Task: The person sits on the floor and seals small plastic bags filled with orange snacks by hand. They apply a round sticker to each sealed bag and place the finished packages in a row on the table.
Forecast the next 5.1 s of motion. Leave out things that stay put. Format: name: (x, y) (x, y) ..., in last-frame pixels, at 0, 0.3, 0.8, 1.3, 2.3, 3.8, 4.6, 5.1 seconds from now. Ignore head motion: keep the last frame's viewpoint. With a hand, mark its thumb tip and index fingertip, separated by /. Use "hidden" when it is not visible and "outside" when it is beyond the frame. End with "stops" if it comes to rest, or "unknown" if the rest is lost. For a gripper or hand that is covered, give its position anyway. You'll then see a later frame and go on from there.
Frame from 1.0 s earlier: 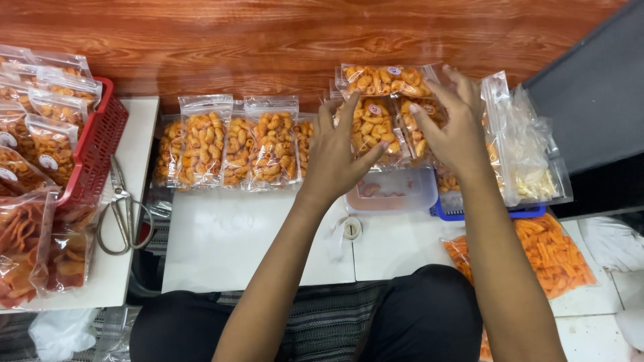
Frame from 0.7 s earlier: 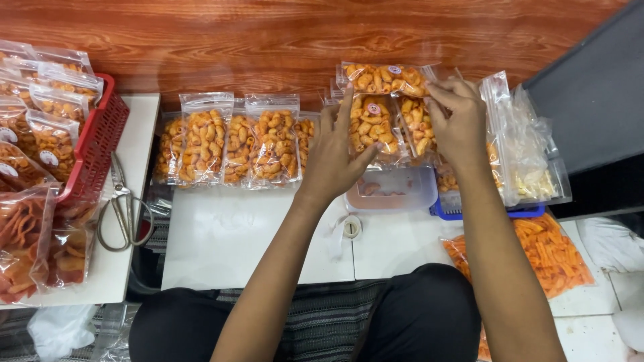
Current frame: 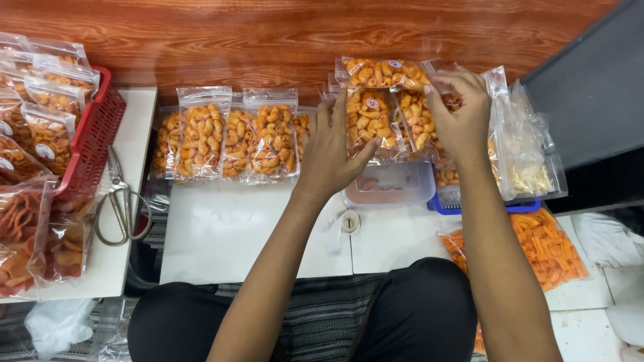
small clear bag of orange snacks: (202, 135) (202, 135) (202, 135) (197, 131) (256, 204) (258, 226) stops
sticker roll with white backing strip: (347, 222) (347, 222) (347, 222) hidden hidden (333, 223) (310, 223) (308, 225)
left hand: (380, 141)/(343, 87) (365, 138)/(337, 92) (228, 171)/(211, 148) (221, 171)/(166, 143) (235, 262)/(233, 195) (307, 221)/(313, 216) (289, 209)/(297, 209) (315, 241)/(293, 215)
right hand: (425, 87)/(431, 81) (432, 84)/(434, 77) (263, 165)/(255, 152) (233, 169)/(225, 154) (287, 227)/(275, 188) (344, 225)/(346, 214) (328, 232)/(331, 239) (328, 231)/(329, 241)

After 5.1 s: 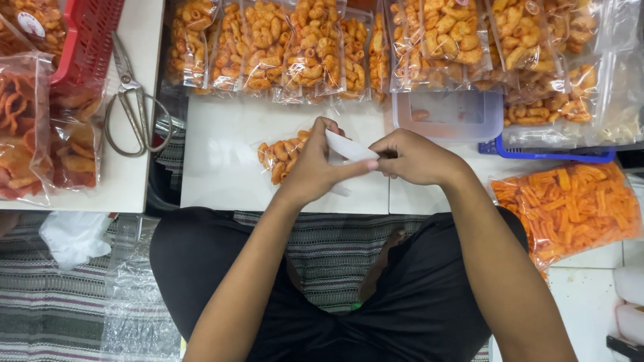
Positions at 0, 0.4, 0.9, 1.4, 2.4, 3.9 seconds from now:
sticker roll with white backing strip: (356, 154) (357, 150) (356, 150) (355, 150) (358, 153) (390, 212)
small round sticker: hidden hidden hidden (372, 156) (375, 161) (344, 140)
left hand: (371, 171)/(342, 140) (345, 142)/(335, 136) (352, 147)/(363, 137) (360, 156)/(364, 156) (369, 165)/(370, 162) (333, 127)/(340, 140)
right hand: (374, 165)/(375, 176) (383, 167)/(372, 148) (384, 159)/(371, 159) (383, 158)/(378, 156) (378, 163)/(378, 167) (351, 142)/(353, 145)

